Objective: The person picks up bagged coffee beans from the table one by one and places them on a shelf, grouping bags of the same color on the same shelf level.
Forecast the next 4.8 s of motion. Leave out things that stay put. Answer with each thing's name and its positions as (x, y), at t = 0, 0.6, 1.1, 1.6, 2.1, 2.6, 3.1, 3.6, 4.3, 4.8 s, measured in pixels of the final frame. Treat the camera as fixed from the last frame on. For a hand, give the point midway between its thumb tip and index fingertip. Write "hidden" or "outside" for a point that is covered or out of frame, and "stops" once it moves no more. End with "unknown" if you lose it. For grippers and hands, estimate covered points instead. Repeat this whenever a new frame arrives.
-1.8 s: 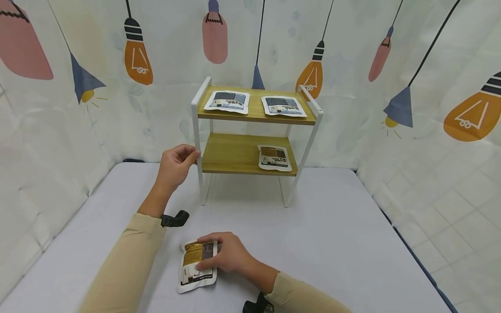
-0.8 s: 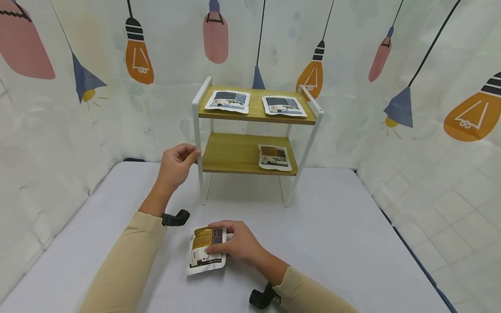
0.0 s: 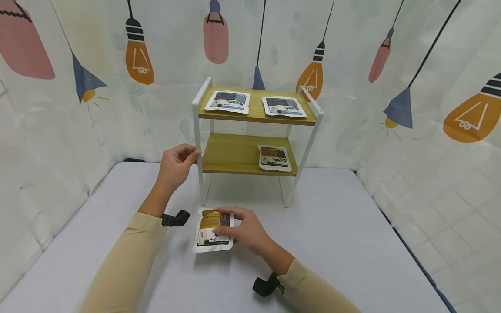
yellow and white coffee bean bag: (214, 230) (216, 218) (218, 210) (219, 203) (221, 195) (221, 188) (223, 183) (223, 181) (224, 179) (225, 175)
right hand: (206, 224) (209, 213) (212, 205) (213, 197) (215, 189) (216, 183) stops

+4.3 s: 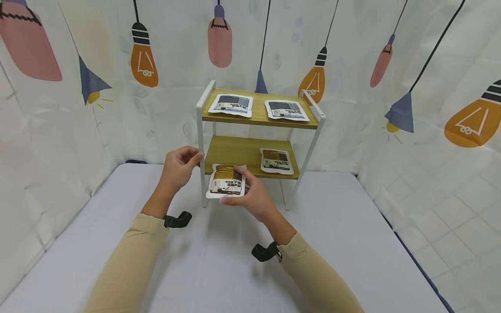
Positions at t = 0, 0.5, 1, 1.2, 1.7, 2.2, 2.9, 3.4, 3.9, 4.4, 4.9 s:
yellow and white coffee bean bag: (226, 181) (227, 177) (228, 173) (229, 171) (228, 169) (230, 166) (231, 162) stops
right hand: (219, 183) (220, 181) (221, 176) (221, 175) (219, 173) (221, 170) stops

